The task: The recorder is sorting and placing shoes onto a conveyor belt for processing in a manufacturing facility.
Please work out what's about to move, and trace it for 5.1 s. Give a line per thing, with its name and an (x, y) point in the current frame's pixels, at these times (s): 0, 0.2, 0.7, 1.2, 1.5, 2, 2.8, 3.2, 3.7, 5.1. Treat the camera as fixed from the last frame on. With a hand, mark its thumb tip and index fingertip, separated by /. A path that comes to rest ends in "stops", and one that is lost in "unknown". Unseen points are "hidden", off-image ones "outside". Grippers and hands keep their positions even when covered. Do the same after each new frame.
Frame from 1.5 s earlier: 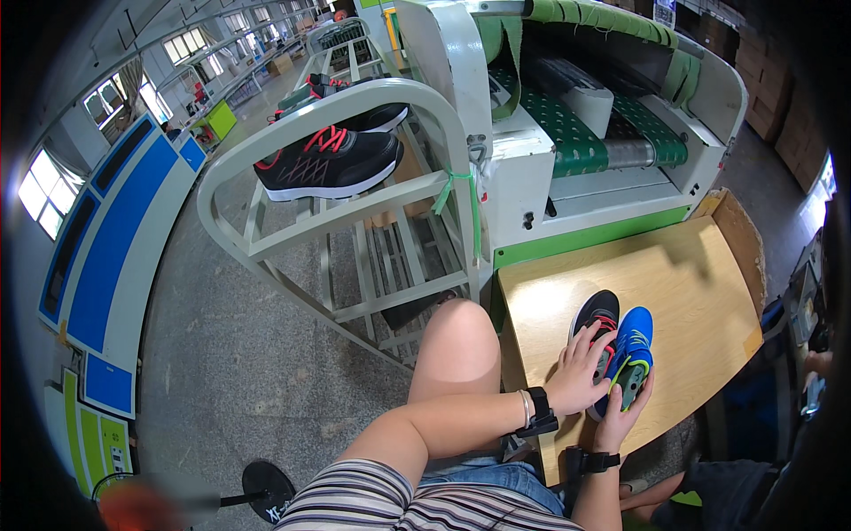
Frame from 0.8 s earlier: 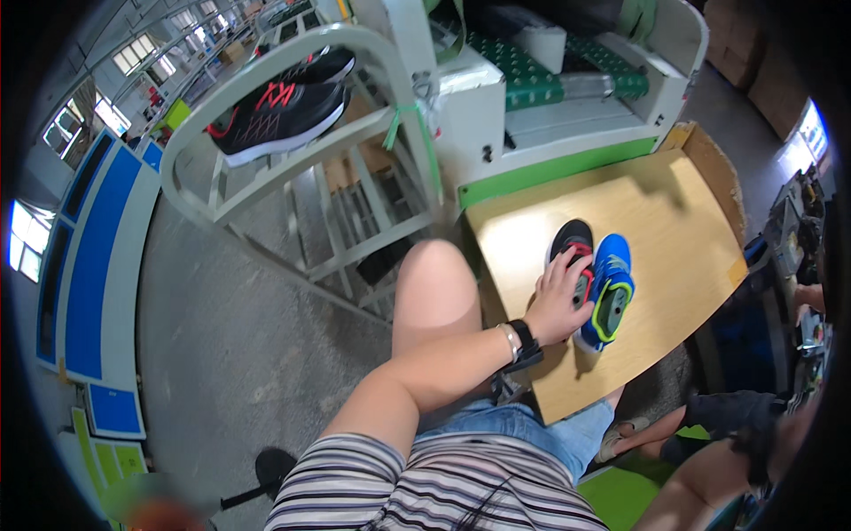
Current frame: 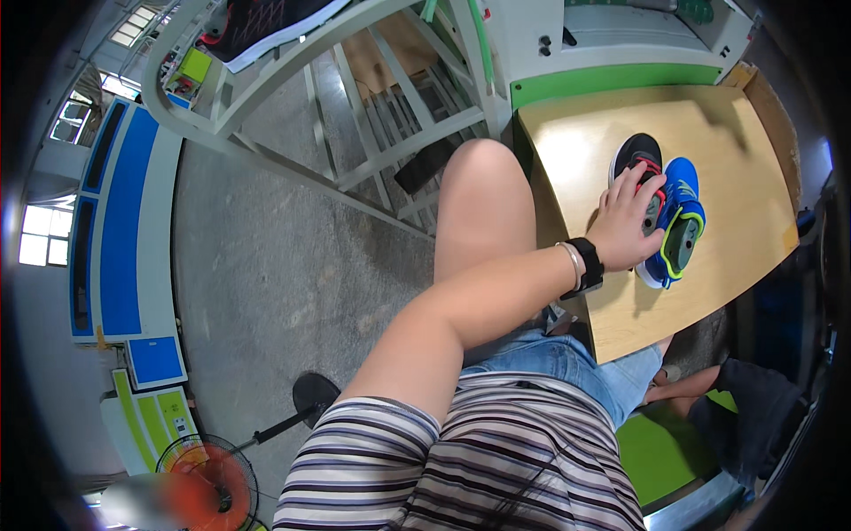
black sneaker with red laces: (640, 179) (638, 178) (641, 181) (643, 182) (641, 174) (643, 178) (645, 185) (649, 188) (636, 192) (612, 182)
blue sneaker with green trim: (678, 219) (678, 219) (678, 219) (678, 219) (678, 219) (678, 219) (685, 212) (688, 215) (696, 214) (679, 199)
right hand: (780, 343)/(792, 311) (772, 362)/(782, 331) (766, 406)/(774, 376) (769, 455)/(779, 428) unknown

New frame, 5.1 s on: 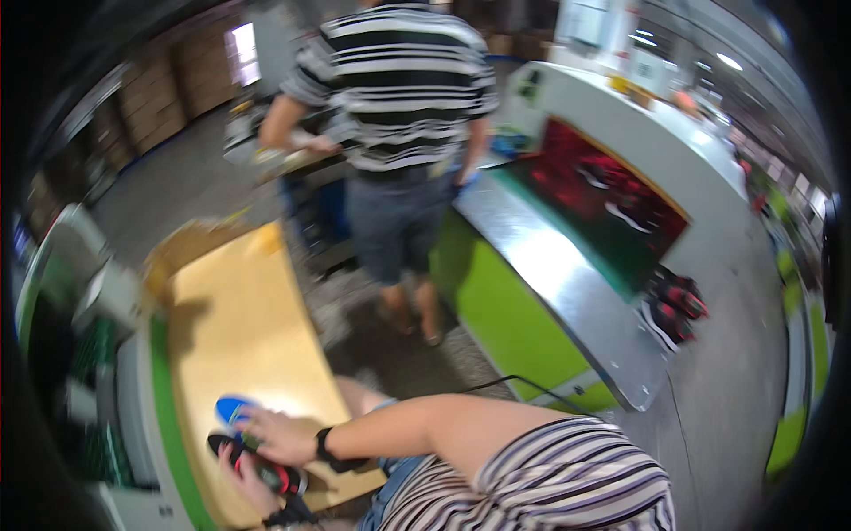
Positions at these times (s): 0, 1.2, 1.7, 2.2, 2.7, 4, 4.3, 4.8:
left hand: (243, 458)/(229, 448) (255, 467)/(235, 454) (258, 466)/(236, 455) (264, 454)/(239, 447) unknown
right hand: (266, 450)/(240, 423) (270, 449)/(246, 423) (273, 450)/(249, 424) (280, 440)/(256, 415) (282, 437)/(256, 413) unknown

